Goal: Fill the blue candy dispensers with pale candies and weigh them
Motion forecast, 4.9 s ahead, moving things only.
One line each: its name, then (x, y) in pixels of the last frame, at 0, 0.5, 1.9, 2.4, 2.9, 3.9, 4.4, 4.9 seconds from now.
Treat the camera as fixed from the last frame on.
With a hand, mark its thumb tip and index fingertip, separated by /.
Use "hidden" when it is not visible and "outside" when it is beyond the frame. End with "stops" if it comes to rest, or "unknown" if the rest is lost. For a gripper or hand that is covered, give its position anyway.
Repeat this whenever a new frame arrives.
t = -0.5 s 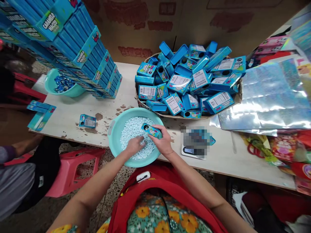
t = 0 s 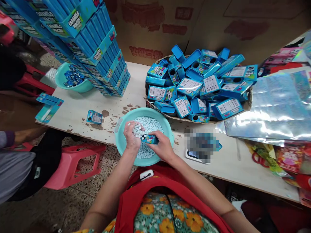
blue candy dispenser: (149, 139) (149, 137) (227, 151) (234, 153) stops
blue candy dispenser: (209, 142) (209, 142) (209, 142) (209, 142) (197, 136) (173, 134) (214, 142) (214, 141)
left hand: (136, 123)/(136, 125) (133, 116)/(135, 121) (147, 144)/(145, 138) (151, 143)/(148, 137) (154, 132)/(156, 132) (152, 128)/(151, 126) (150, 132)/(152, 131) (150, 133)/(152, 135)
right hand: (148, 142)/(149, 135) (145, 139)/(147, 132) (237, 161)/(243, 150) (236, 157)/(256, 157) (198, 142)/(202, 135) (177, 141)/(179, 133) (216, 148)/(222, 141) (250, 168)/(249, 164)

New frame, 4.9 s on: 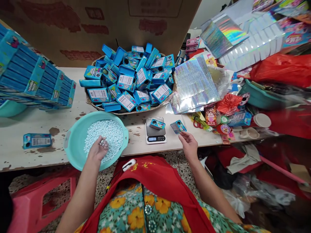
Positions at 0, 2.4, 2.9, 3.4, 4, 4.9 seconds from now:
blue candy dispenser: (157, 124) hidden (36, 140) stops
right hand: (179, 136)/(182, 133) (179, 129)/(182, 125) (177, 132)/(178, 130) (183, 138)/(183, 137) (181, 138)/(181, 137) (165, 131)/(171, 123)

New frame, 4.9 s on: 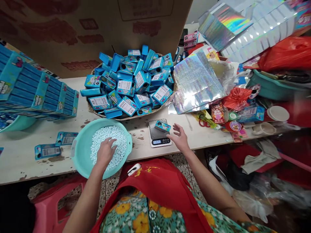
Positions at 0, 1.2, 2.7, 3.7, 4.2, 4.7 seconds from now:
blue candy dispenser: hidden (87, 77) (99, 152) (87, 146) (87, 145) (100, 136)
left hand: (116, 144)/(117, 141) (50, 157)/(39, 161) (71, 145)/(75, 146) (57, 137)/(65, 138) (56, 139)/(65, 139) (122, 142)/(119, 135)
right hand: (168, 134)/(174, 125) (87, 85)/(87, 72) (103, 155)/(100, 148) (89, 149)/(89, 141) (88, 149)/(89, 141) (104, 139)/(106, 131)

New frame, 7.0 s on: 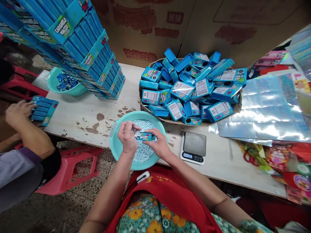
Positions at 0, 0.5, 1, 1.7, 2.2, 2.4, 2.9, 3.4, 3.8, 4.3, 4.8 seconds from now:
blue candy dispenser: (145, 137) (146, 138) (187, 138) (200, 141) stops
blue candy dispenser: hidden hidden hidden (177, 143) (159, 140) (160, 140) (156, 141) (138, 142) (141, 144) (145, 142) (143, 141)
left hand: (130, 122)/(134, 126) (135, 124)/(138, 128) (154, 123)/(154, 111) (168, 156)/(171, 149) (146, 145)/(135, 141) (154, 148)/(149, 144) (139, 140)/(139, 142) (133, 133)/(134, 135) (134, 136)/(134, 138) (124, 128)/(125, 130) (128, 126)/(129, 130)
right hand: (143, 141)/(144, 133) (145, 143)/(145, 135) (189, 145)/(193, 137) (203, 147)/(190, 140) (155, 144)/(159, 134) (156, 143)/(161, 134) (154, 146)/(157, 136) (137, 145)/(141, 134) (138, 151)/(141, 131) (141, 148)/(146, 140) (140, 146)/(143, 138)

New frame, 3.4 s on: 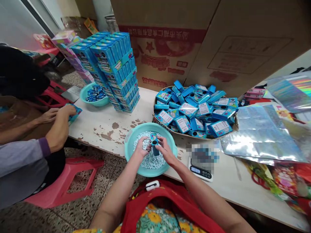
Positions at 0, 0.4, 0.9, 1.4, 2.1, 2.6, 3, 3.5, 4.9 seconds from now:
blue candy dispenser: (155, 143) (157, 145) (161, 144) (158, 144) (161, 141) (161, 142) (170, 139) (164, 141) (160, 146)
left hand: (149, 136)/(149, 138) (151, 138)/(150, 140) (145, 130)/(145, 131) (150, 127)/(149, 131) (154, 126)/(154, 129) (157, 126)/(157, 129) (167, 150)/(166, 146) (152, 147)/(151, 147) (155, 129)/(152, 134)
right hand: (155, 145)/(157, 137) (155, 149)/(157, 135) (157, 149)/(161, 143) (155, 148)/(158, 141) (158, 146)/(160, 139) (159, 145)/(160, 139) (168, 142)/(172, 138) (161, 144)/(165, 140) (158, 149)/(160, 143)

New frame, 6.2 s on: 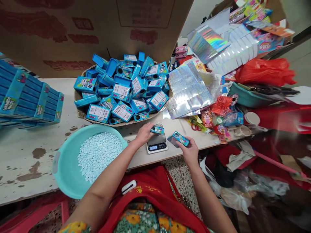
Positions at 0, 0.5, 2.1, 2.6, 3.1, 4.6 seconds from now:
blue candy dispenser: (157, 130) (126, 141) (11, 170) (2, 176) stops
blue candy dispenser: (179, 140) (156, 133) (150, 137) stops
blue candy dispenser: hidden hidden (113, 113) (106, 157) (108, 152) (93, 164)
left hand: (157, 134)/(159, 126) (128, 149)/(126, 138) (24, 168)/(3, 173) (99, 160)/(91, 158) (113, 160)/(112, 161) (57, 153)/(69, 159)
right hand: (178, 142)/(184, 138) (149, 140)/(159, 126) (109, 124)/(117, 103) (101, 167)/(109, 145) (99, 164)/(112, 142) (91, 169)/(89, 161)

